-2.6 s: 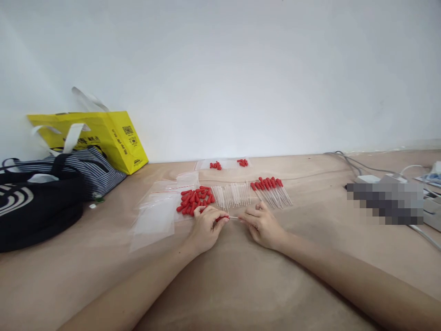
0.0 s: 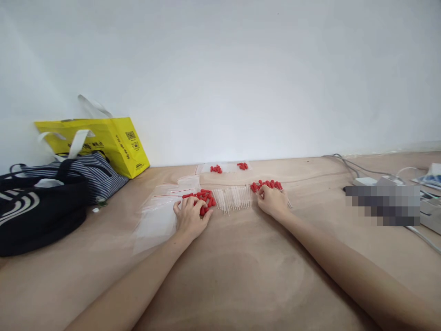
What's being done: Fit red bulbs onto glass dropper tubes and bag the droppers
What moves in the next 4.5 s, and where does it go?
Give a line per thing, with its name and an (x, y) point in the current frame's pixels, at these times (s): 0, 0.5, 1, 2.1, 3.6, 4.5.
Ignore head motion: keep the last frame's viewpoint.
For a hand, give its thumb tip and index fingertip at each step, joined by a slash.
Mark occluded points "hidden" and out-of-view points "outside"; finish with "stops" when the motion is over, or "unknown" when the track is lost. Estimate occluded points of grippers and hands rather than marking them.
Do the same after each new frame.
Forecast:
left hand: (210, 210)/(206, 209) (209, 207)/(205, 209) (224, 227)/(222, 226) (229, 223)/(232, 223) (235, 229)/(233, 229) (227, 222)/(224, 211)
right hand: (260, 195)/(261, 196) (251, 194)/(254, 196) (251, 194)/(254, 196) (250, 226)/(242, 224) (244, 228)/(238, 227) (251, 216)/(249, 218)

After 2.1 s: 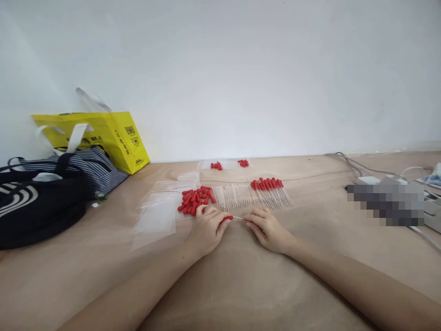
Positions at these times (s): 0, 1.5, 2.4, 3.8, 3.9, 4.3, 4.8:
left hand: (229, 220)/(231, 220) (234, 226)/(232, 226) (227, 219)/(223, 208) (204, 186)/(199, 186) (206, 186)/(200, 188) (204, 186)/(200, 188) (221, 215)/(219, 215)
right hand: (250, 224)/(241, 222) (244, 226)/(237, 225) (251, 214)/(248, 215) (252, 190)/(254, 188) stops

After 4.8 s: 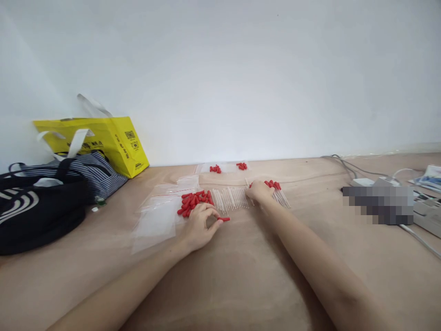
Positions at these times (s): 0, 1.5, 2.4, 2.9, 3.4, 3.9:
red rubber bulb: (224, 219) (225, 219) (223, 224) (224, 226) (227, 229) (228, 229)
glass dropper tube: hidden (238, 218) (236, 225) (236, 225) stops
left hand: (220, 219)/(219, 218) (225, 222)/(229, 221) (227, 226)/(228, 229) (229, 227)/(229, 231) (232, 231)/(232, 235) (233, 231)/(233, 235)
right hand: (251, 193)/(252, 192) (248, 222)/(242, 221) (249, 225)/(240, 227) (247, 227)/(240, 230) (246, 230)/(240, 233) (243, 231)/(237, 233)

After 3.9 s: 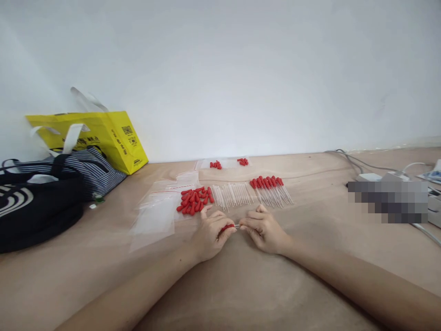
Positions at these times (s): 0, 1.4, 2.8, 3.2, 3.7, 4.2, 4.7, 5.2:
red rubber bulb: (228, 226) (249, 185) (246, 184) stops
glass dropper tube: (238, 225) hidden (253, 195) stops
red rubber bulb: hidden hidden (184, 195) (179, 195) (228, 222) (226, 217) (226, 216) (227, 224)
glass dropper tube: hidden hidden (247, 215) (246, 213) (248, 207) (244, 214) (240, 216) (240, 223)
left hand: (234, 228)/(233, 232) (221, 215)/(221, 214) (187, 196)/(184, 197) (183, 194)/(182, 198) (225, 224)/(231, 222) (228, 219)/(230, 220) (229, 219)/(231, 220) (232, 225)/(233, 229)
right hand: (244, 227)/(238, 230) (252, 191)/(254, 196) (258, 219)/(258, 223) (258, 219)/(258, 222) (261, 213)/(254, 214) (257, 218)/(247, 217) (250, 221)/(243, 221) (252, 224)/(246, 227)

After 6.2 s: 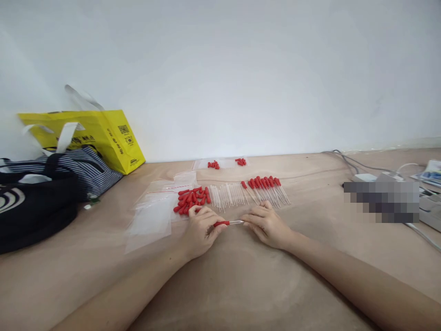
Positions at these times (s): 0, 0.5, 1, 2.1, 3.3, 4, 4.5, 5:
red rubber bulb: (222, 223) (245, 185) (244, 185) hidden hidden hidden hidden hidden
glass dropper tube: (237, 222) (253, 194) hidden hidden hidden hidden hidden hidden
red rubber bulb: hidden hidden hidden (182, 197) (223, 222) (226, 229) (228, 232) (226, 228)
glass dropper tube: hidden hidden hidden hidden (236, 221) (238, 227) (238, 231) (238, 227)
left hand: (226, 226)/(226, 228) (201, 206)/(197, 197) (195, 205)/(190, 202) (187, 197)/(183, 194) (228, 224)/(228, 225) (230, 230)/(230, 233) (233, 233)/(232, 238) (231, 230)/(231, 232)
right hand: (246, 224)/(240, 223) (257, 194)/(254, 194) (253, 191)/(255, 194) (243, 192)/(245, 192) (246, 225)/(238, 224) (251, 225)/(244, 231) (247, 229)/(243, 237) (245, 227)/(241, 231)

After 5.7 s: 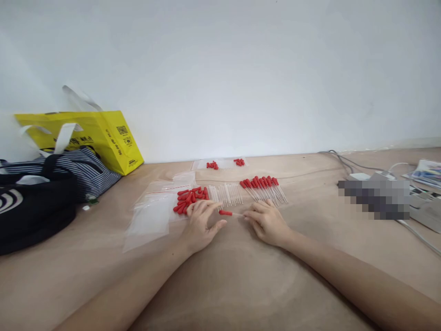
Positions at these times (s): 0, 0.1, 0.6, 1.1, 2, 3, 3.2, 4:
red rubber bulb: (225, 212) (236, 190) (243, 185) stops
glass dropper tube: (240, 215) (249, 198) (251, 194) hidden hidden (252, 195) stops
glass dropper tube: hidden hidden hidden hidden (241, 194) (234, 219) (233, 221) (234, 228)
left hand: (222, 220)/(222, 210) (213, 212)/(211, 199) (202, 208)/(194, 203) (202, 207)/(195, 208) (225, 227)/(227, 223) (223, 220)/(226, 219) (224, 222)/(227, 223) (230, 230)/(230, 233)
right hand: (250, 217)/(245, 217) (255, 204)/(250, 204) (258, 193)/(258, 192) (244, 192)/(248, 197) (244, 195)/(242, 197) (244, 224)/(237, 223) (249, 225)/(238, 226) (241, 229)/(235, 232)

